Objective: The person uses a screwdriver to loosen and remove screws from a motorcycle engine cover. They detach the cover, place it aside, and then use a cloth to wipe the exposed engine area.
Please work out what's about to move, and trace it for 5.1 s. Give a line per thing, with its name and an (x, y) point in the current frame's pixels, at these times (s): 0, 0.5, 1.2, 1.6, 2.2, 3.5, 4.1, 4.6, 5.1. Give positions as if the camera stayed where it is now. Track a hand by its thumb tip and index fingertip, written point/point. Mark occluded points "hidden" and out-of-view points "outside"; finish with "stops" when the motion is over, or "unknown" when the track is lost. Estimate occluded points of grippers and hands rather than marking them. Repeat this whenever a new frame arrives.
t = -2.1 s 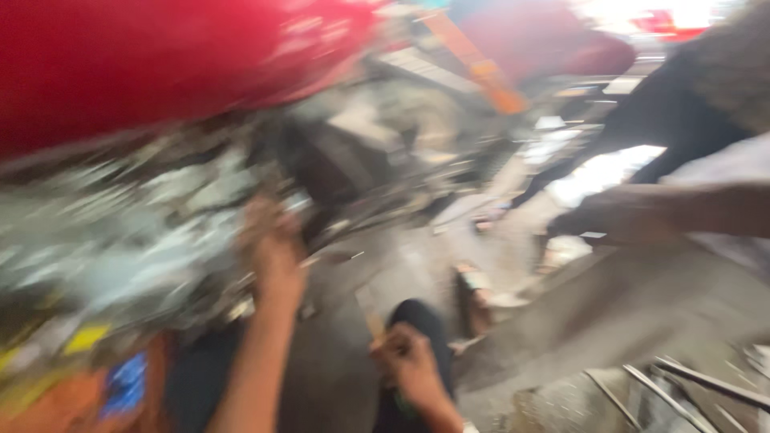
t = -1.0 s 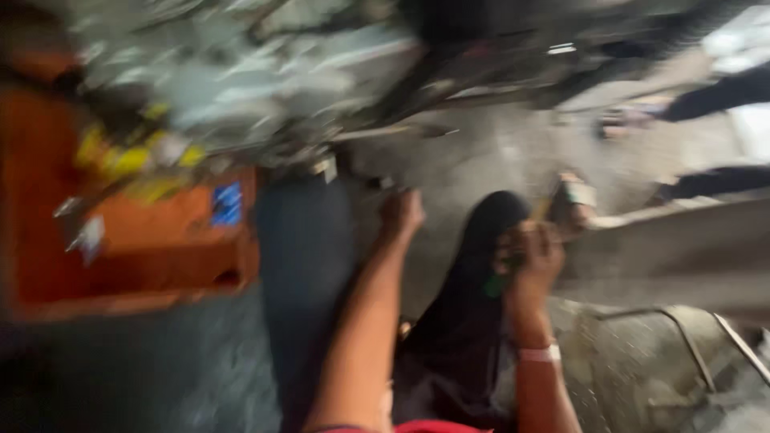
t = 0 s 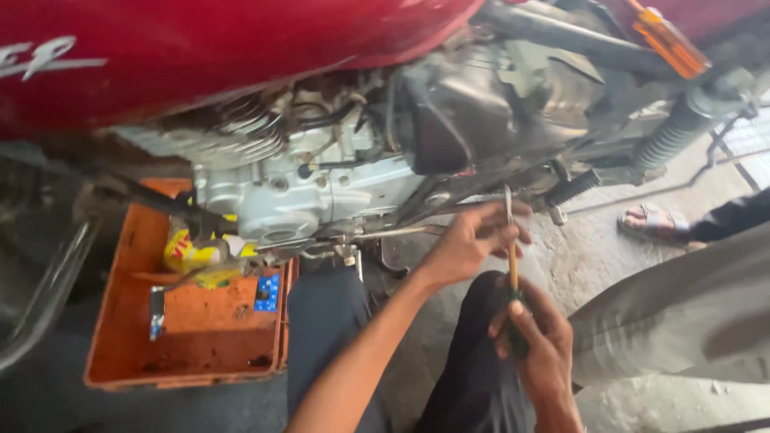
green-handled screwdriver with yellow shaft: (514, 279) (576, 189) (509, 229) (441, 334) (453, 342) stops
long orange screwdriver: (644, 18) (644, 18) (644, 18) (633, 2) (576, 247) (558, 203) (570, 212) (561, 212) (544, 215)
left hand: (516, 226)/(530, 215) (534, 158)/(543, 158) (501, 225)/(504, 230) (442, 331)/(448, 324) (500, 272)/(499, 270) (540, 195)/(573, 193) (558, 192)/(577, 177) (549, 193)/(568, 178) (553, 193)/(567, 176)
right hand: (514, 304)/(511, 273) (563, 214)/(574, 186) (530, 243)/(537, 215) (670, 16)/outside (588, 287)/(595, 259) (578, 218)/(551, 245) (616, 260)/(596, 239) (600, 298)/(609, 280) (582, 316)/(613, 290)

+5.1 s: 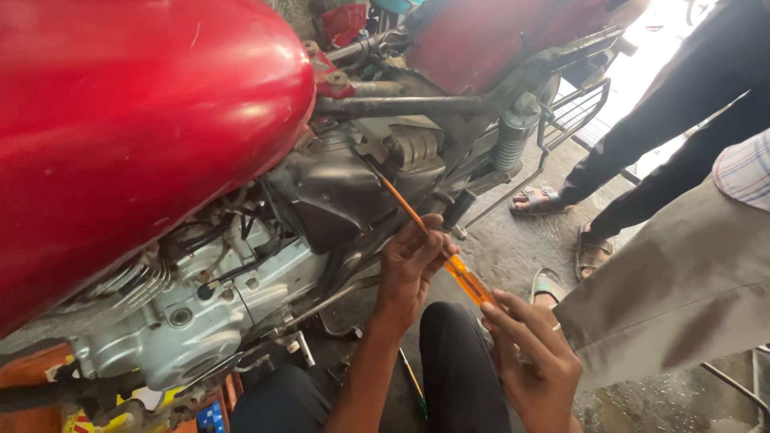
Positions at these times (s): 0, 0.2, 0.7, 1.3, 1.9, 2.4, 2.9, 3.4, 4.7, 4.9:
long orange screwdriver: (439, 244) (440, 246) (441, 249) (446, 244) (445, 242) (446, 246) (473, 287) (489, 255) (622, 338) (539, 337)
left hand: (435, 231)/(441, 211) (428, 237)/(435, 214) (434, 240)/(435, 203) (430, 235)/(427, 202) (439, 234)/(429, 196) (442, 241)/(429, 200) (473, 283)/(474, 255) (470, 319)/(472, 304) (457, 318)/(462, 306) (436, 266)/(451, 254)
right hand: (496, 326)/(507, 296) (498, 316)/(503, 284) (490, 329)/(496, 301) (499, 324)/(508, 290) (498, 320)/(508, 289) (497, 322)/(504, 288) (494, 334)/(488, 310) (503, 288)/(505, 265) (611, 374)/(618, 356) (551, 372)/(550, 349)

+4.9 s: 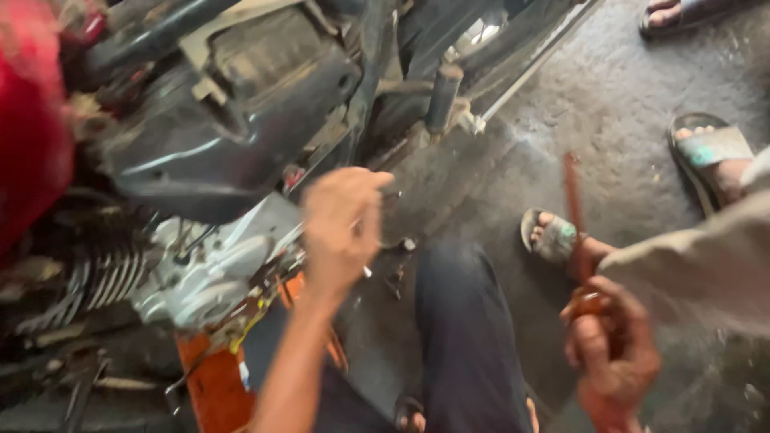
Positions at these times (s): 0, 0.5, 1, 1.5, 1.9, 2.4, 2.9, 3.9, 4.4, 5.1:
long orange screwdriver: (582, 265) (518, 313) (534, 297) (503, 291) (508, 290) (536, 271) (421, 237) (374, 222) (378, 216) (394, 189)
left hand: (373, 200)/(382, 184) (243, 101)/(269, 57) (238, 111)/(233, 83) (296, 137)/(298, 110) (314, 155)/(314, 109) (381, 211)/(379, 180) (363, 220)/(358, 198) (329, 184)/(341, 184) (326, 179)/(332, 183) (383, 179)/(396, 157)
right hand: (591, 316)/(604, 280) (517, 352)/(516, 332) (552, 345)/(550, 322) (524, 344)/(532, 315) (530, 346)/(536, 316) (562, 328)/(567, 299) (474, 290)/(461, 255) (382, 252)/(376, 212) (384, 239)/(377, 210) (406, 228)/(408, 187)

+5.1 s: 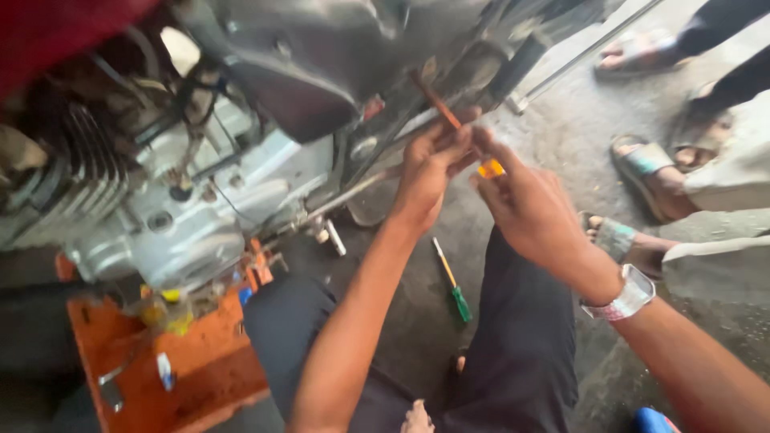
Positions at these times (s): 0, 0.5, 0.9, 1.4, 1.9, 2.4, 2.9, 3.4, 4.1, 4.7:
long orange screwdriver: (472, 144) (470, 152) (471, 151) (482, 166) (475, 159) (471, 157) (470, 159) (471, 160) (485, 153) (493, 151)
left hand: (466, 131)/(474, 114) (457, 126)/(468, 117) (457, 122)/(469, 117) (453, 137)/(465, 121) (440, 131)/(456, 125) (438, 130)/(452, 126) (445, 131)/(451, 129) (452, 132)/(459, 124) (463, 113)/(419, 76) (452, 75)/(455, 56)
right hand: (483, 186)/(485, 145) (508, 184)/(486, 168) (517, 199)/(510, 175) (528, 206)/(505, 190) (505, 218)/(509, 190) (500, 221)/(507, 193) (500, 220)/(509, 192) (503, 218)/(512, 181) (512, 163)/(489, 153) (472, 136)/(478, 150)

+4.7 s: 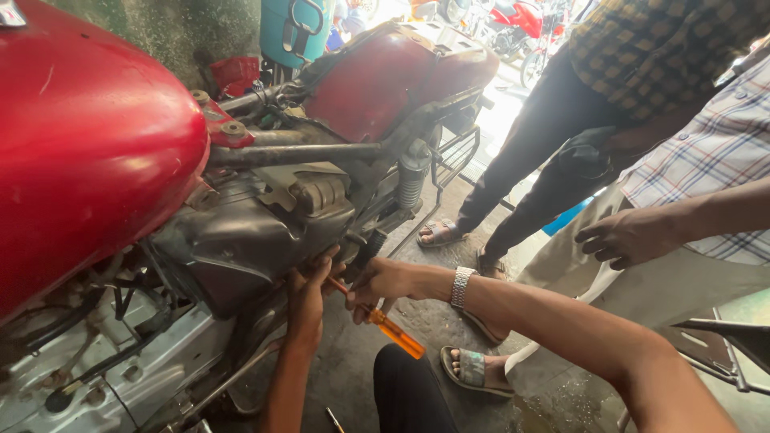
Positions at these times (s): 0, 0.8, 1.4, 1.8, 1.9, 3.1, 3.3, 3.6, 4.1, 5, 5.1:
long orange screwdriver: (365, 308) (360, 313) (364, 317) (372, 313) (377, 317) (428, 411) (426, 397) (422, 384) (467, 377) outside outside
left hand: (326, 260)/(325, 247) (322, 262)/(323, 252) (328, 260)/(331, 251) (323, 262)/(334, 259) (319, 265)/(309, 258) (328, 395)/(328, 393) outside outside (305, 373)/(308, 369) (175, 325)/(223, 306) (180, 322)/(222, 304)
right hand: (348, 299)/(353, 309) (341, 302)/(337, 306) (336, 303)/(336, 308) (348, 304)/(346, 310) (353, 309)/(351, 315) (423, 384)/(414, 394) (421, 377)/(408, 382) (421, 378)/(407, 382) (467, 373)/(459, 371) outside outside

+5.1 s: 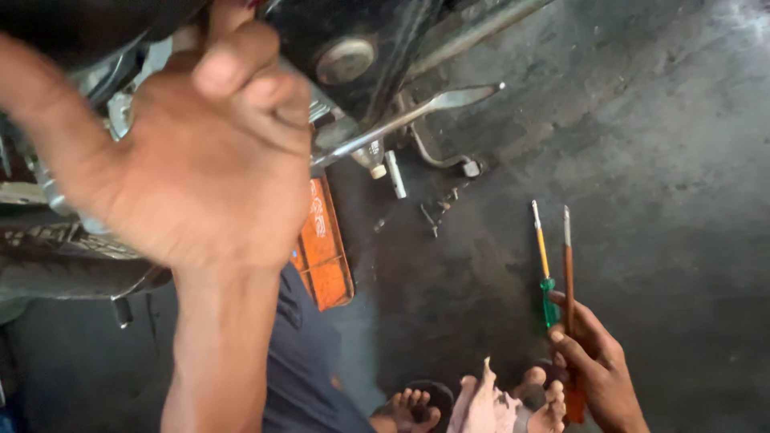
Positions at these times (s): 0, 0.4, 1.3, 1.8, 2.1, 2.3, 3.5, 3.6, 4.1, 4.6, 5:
long orange screwdriver: (570, 315) (606, 316) outside (542, 227) (602, 195) outside hidden hidden (705, 118) (586, 144) (415, 56)
left hand: (17, 51)/(202, 4) (232, 50)/outside unknown
right hand: (555, 336)/(554, 297) (591, 339)/(600, 311) outside (530, 276)/(526, 231) (578, 289)/(602, 176) outside unknown

